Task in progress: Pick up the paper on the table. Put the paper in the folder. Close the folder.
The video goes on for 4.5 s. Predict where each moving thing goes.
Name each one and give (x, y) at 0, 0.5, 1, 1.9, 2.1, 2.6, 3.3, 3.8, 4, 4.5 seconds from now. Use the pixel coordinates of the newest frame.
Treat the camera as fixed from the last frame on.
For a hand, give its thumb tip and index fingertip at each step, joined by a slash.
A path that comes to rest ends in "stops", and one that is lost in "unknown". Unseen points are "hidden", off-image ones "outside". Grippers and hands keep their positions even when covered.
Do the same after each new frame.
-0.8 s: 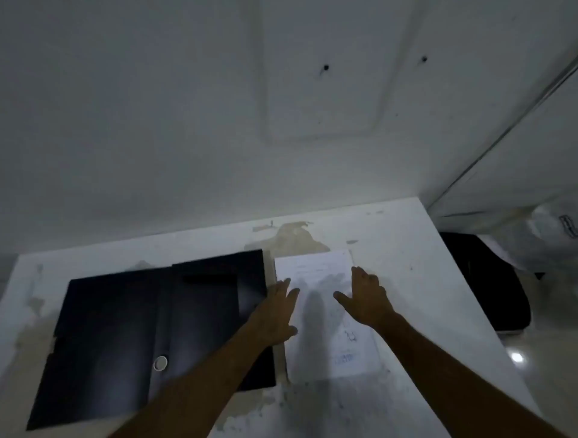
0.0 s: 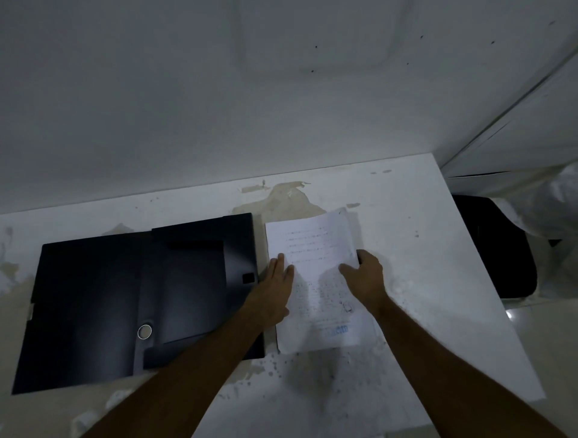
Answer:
white handwritten paper: (316, 282) (319, 280) (247, 277) (79, 306) (77, 305) (126, 300) (190, 290) (205, 286) stops
left hand: (288, 308)/(287, 262) (295, 304)/(288, 264) (214, 277)/(223, 264) (55, 293)/(63, 287) (56, 290)/(60, 286) (95, 300)/(105, 295) (162, 291)/(170, 286) (186, 275)/(187, 281) (174, 288)/(163, 285) (103, 312)/(77, 300)
right hand: (342, 265)/(344, 261) (344, 263)/(342, 254) (278, 257)/(279, 236) (222, 299)/(245, 257) (222, 299)/(246, 257) (223, 299)/(247, 257) (222, 299)/(245, 257) (224, 299)/(245, 256) (225, 299)/(247, 257) (225, 297)/(249, 259)

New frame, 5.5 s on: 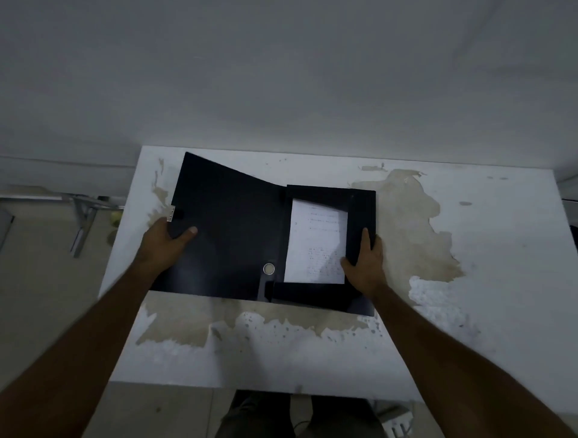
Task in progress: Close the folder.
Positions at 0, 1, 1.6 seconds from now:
black folder: (269, 241) (369, 244) (373, 248)
left hand: (198, 227)/(180, 223) (383, 258)/(368, 236) (369, 258)/(360, 231)
right hand: (341, 258)/(367, 230) (376, 255)/(371, 241) (374, 253)/(370, 244)

